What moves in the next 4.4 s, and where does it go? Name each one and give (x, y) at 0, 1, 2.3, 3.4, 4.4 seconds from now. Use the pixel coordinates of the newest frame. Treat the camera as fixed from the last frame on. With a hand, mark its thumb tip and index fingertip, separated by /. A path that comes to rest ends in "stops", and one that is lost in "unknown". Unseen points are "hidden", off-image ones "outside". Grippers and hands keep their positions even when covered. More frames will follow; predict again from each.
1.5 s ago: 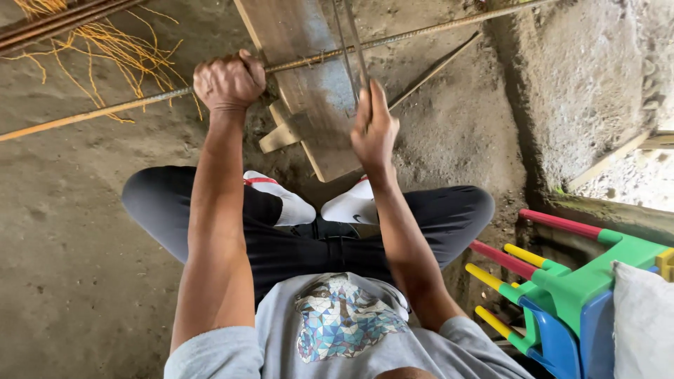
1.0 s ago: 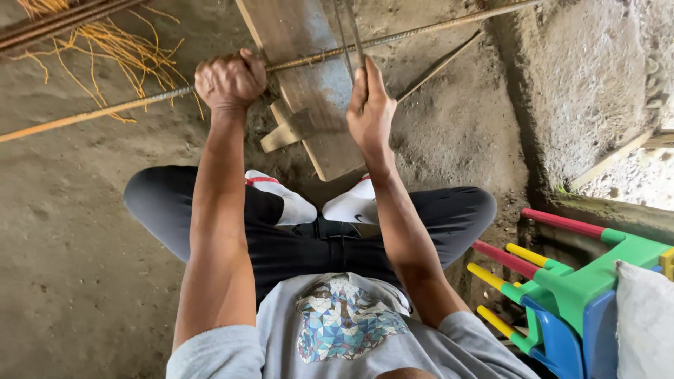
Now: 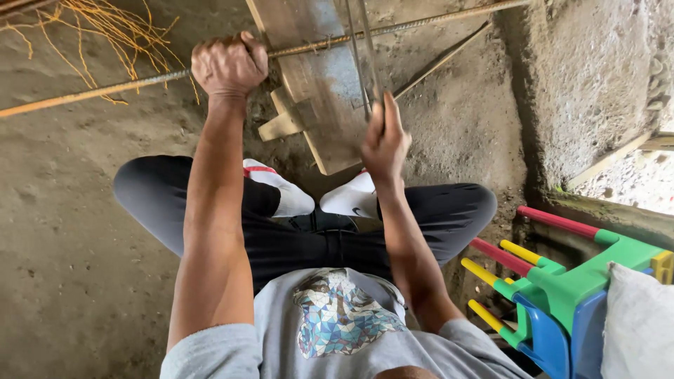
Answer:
metal hacksaw: (364, 53) (368, 85) (366, 58) (369, 67) (371, 79)
right hand: (379, 112)/(378, 95) (384, 157)/(391, 141) (380, 120)/(381, 103) (381, 133)/(388, 117) (384, 153)/(392, 136)

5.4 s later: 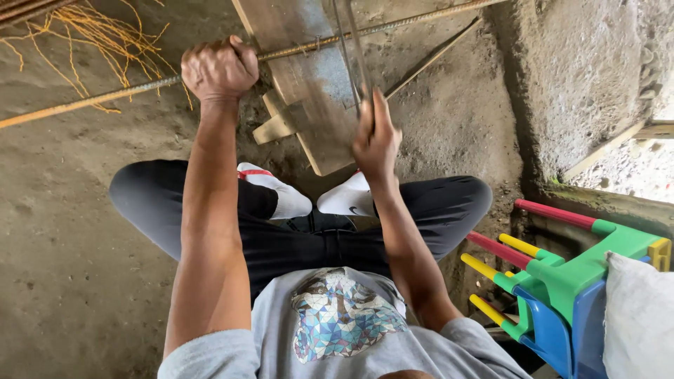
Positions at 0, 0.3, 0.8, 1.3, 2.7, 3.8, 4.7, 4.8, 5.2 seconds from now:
metal hacksaw: (353, 48) (357, 70) (360, 86) (360, 83) (349, 34) (352, 45) (359, 73) (360, 83) (355, 47)
right hand: (367, 111)/(366, 92) (374, 136)/(381, 118) (379, 156)/(387, 140) (376, 155)/(383, 138) (364, 90)/(363, 72) (367, 104)/(366, 86) (377, 146)/(384, 127) (379, 153)/(385, 138) (371, 113)/(367, 96)

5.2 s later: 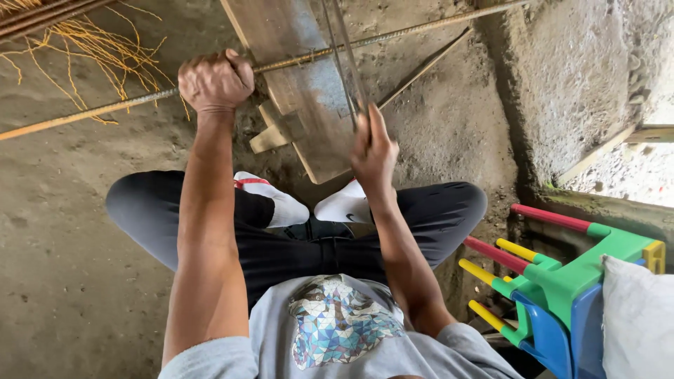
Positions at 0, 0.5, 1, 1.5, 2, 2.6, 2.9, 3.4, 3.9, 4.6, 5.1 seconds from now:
metal hacksaw: (345, 58) (339, 38) (338, 40) (340, 51) (349, 79) (347, 79) (345, 63) (342, 46) (340, 41) (348, 71) (341, 51)
right hand: (362, 122)/(359, 105) (353, 95)/(354, 77) (351, 93)/(354, 74) (357, 105)/(357, 85) (368, 141)/(366, 124) (365, 135)/(365, 119) (363, 125)/(363, 107) (354, 97)/(359, 78) (354, 86)/(352, 67) (367, 134)/(372, 117) (357, 107)/(356, 88)

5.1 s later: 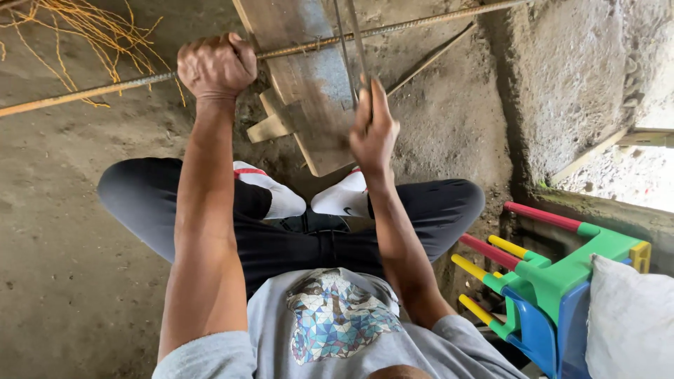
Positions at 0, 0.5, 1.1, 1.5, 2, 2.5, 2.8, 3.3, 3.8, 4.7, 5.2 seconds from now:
metal hacksaw: (351, 40) (348, 28) (353, 36) (350, 34) (353, 45) (357, 60) (356, 53) (353, 37) (353, 30) (362, 66) (360, 60)
left hand: (232, 36)/(231, 60) (232, 35)/(230, 58) (233, 35)/(230, 53) (233, 36)/(231, 59) (233, 35)/(232, 58) (235, 36)/(231, 54) (233, 35)/(232, 56) (235, 36)/(232, 52) (234, 33)/(233, 52) (239, 36)/(233, 55) (242, 41)/(241, 46)
right hand: (364, 99)/(363, 80) (362, 78)/(363, 56) (369, 95)/(368, 77) (364, 82)/(365, 64) (367, 98)/(366, 84) (373, 118)/(373, 100) (372, 117)/(372, 98) (367, 94)/(373, 71) (368, 74)/(367, 56) (380, 129)/(379, 111) (379, 125)/(382, 107)

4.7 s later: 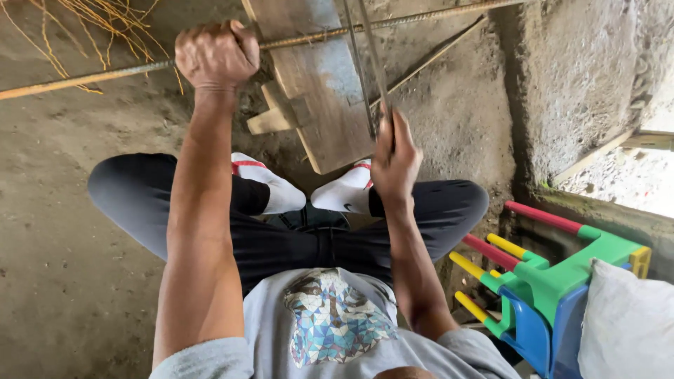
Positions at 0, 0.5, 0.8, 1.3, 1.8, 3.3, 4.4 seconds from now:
metal hacksaw: (368, 59) (366, 52) (363, 18) (360, 11) (359, 12) (367, 44) (365, 56)
left hand: (236, 24)/(231, 44) (241, 29)/(239, 34) outside/(218, 25) (218, 1)/(227, 37) (216, 2)/(221, 31) (222, 4)/(227, 36) (224, 8)/(227, 39)
right hand: (385, 127)/(384, 107) (384, 122)/(387, 103) (380, 79)/(375, 59) (373, 64)/(375, 41) (372, 62)/(370, 42) (385, 112)/(385, 93) (382, 129)/(388, 108)

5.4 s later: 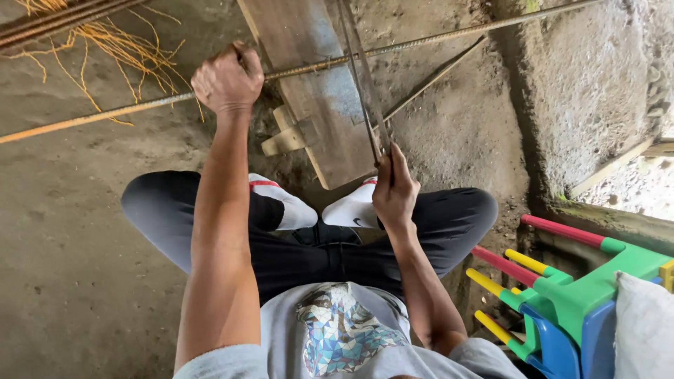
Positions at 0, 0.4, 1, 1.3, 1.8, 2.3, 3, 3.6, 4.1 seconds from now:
metal hacksaw: (366, 92) (357, 41) (361, 55) (362, 67) (367, 80) (365, 86) (361, 60) (359, 56) (366, 86)
right hand: (384, 163)/(392, 145) (370, 102)/(373, 82) (376, 121)/(380, 99) (377, 124)/(375, 109) (382, 146)/(386, 128) (381, 158)/(390, 141) (376, 119)/(378, 100) (375, 112)/(372, 96) (382, 149)/(386, 131)

